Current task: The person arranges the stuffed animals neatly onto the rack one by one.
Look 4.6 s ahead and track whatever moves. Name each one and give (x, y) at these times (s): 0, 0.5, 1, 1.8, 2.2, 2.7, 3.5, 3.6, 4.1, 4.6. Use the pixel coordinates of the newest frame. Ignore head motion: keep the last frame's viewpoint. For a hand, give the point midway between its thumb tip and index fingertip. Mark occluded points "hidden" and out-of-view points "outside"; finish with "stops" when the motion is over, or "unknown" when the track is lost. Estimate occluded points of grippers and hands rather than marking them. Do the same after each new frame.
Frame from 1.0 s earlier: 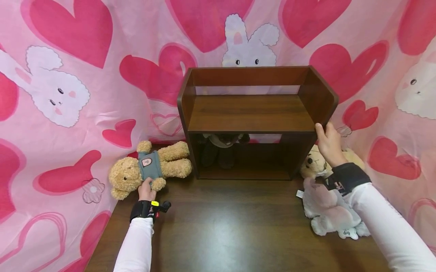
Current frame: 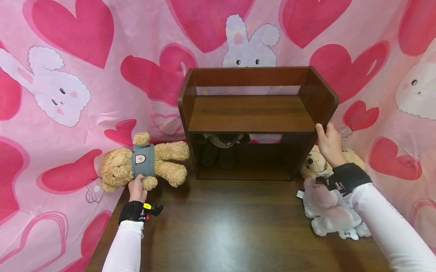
tan teddy bear in blue shirt: (142, 162) (140, 163) (140, 164) (149, 168) (153, 167) (157, 165) (166, 164) (168, 164) (177, 166) (184, 166)
left hand: (139, 176) (137, 177) (135, 179) (139, 180) (142, 178) (146, 175) (153, 172) (154, 172) (164, 171) (169, 171)

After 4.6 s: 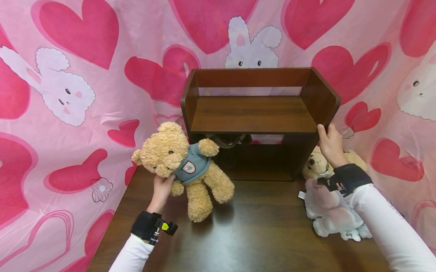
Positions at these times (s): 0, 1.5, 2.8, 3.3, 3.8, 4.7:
tan teddy bear in blue shirt: (186, 166) (205, 165) (226, 165) (232, 165) (241, 164) (257, 156)
left hand: (172, 171) (192, 167) (212, 168) (218, 167) (227, 165) (243, 156)

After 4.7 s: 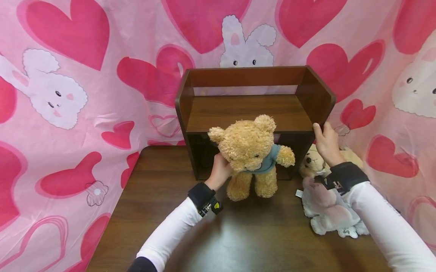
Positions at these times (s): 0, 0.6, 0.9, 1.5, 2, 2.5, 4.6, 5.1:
tan teddy bear in blue shirt: (253, 156) (259, 156) (263, 156) (267, 156) (270, 155) hidden hidden (267, 150)
left hand: (239, 156) (245, 157) (248, 157) unknown

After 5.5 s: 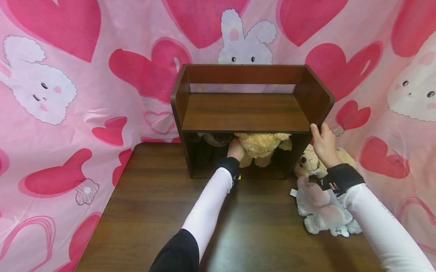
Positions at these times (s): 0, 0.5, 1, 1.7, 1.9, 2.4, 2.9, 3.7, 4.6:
left hand: (241, 142) (243, 140) (243, 140) (243, 140) (243, 140) (242, 144) (244, 146) (248, 154) (247, 149)

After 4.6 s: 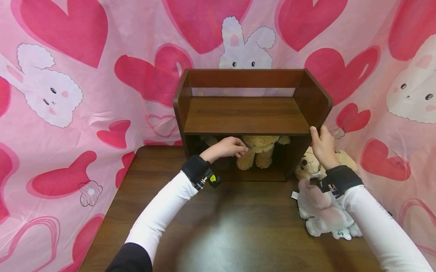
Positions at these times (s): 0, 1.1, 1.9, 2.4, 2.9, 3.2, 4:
left hand: (248, 151) (225, 151) (206, 143) (197, 141) (188, 142) (182, 141) (177, 136)

